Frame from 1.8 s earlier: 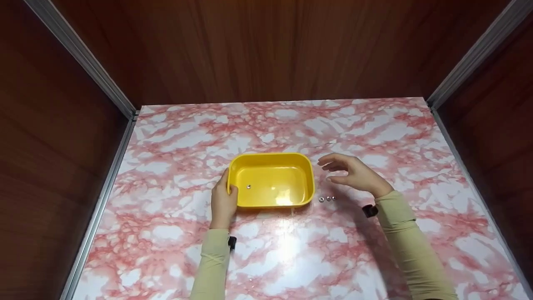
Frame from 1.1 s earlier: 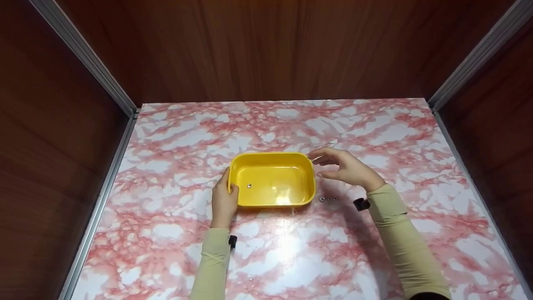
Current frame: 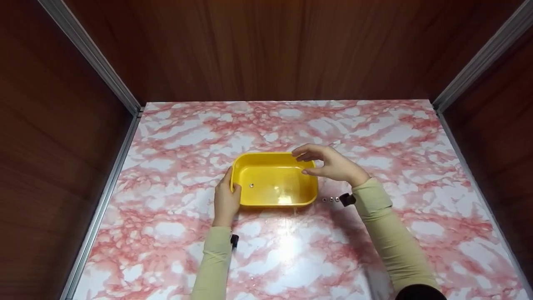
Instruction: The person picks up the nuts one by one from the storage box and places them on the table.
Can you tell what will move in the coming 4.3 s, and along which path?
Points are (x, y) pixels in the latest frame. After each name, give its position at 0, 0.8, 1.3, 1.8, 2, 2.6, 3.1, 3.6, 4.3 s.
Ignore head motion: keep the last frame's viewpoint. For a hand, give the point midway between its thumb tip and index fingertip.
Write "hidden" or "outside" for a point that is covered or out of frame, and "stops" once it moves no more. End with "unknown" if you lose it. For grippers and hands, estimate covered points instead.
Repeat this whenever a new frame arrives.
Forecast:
right hand: (302, 161) (285, 161) (275, 164) (271, 164) (270, 163) (267, 164) (263, 162) (263, 164) (259, 171)

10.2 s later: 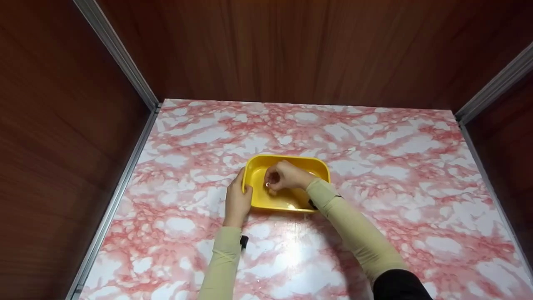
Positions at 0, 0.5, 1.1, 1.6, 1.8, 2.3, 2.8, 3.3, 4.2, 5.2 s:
small silver metal nut: (268, 185) (268, 180) (272, 174) (275, 172) (279, 171) (287, 170) (296, 171) (307, 171) (326, 175) (344, 181)
right hand: (273, 183) (274, 180) (276, 173) (278, 171) (282, 169) (291, 168) (299, 168) (311, 169) (329, 174) (347, 181)

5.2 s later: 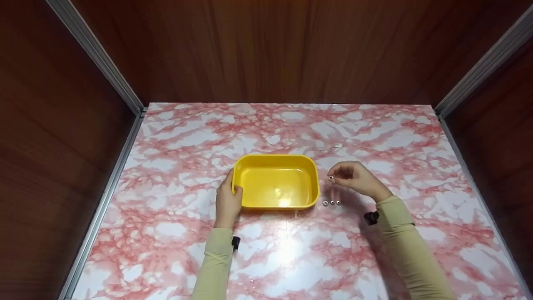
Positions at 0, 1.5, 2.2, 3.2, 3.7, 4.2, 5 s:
small silver metal nut: (331, 178) (351, 194) (350, 203) (347, 203) stops
right hand: (334, 177) (355, 192) (354, 200) (350, 200) stops

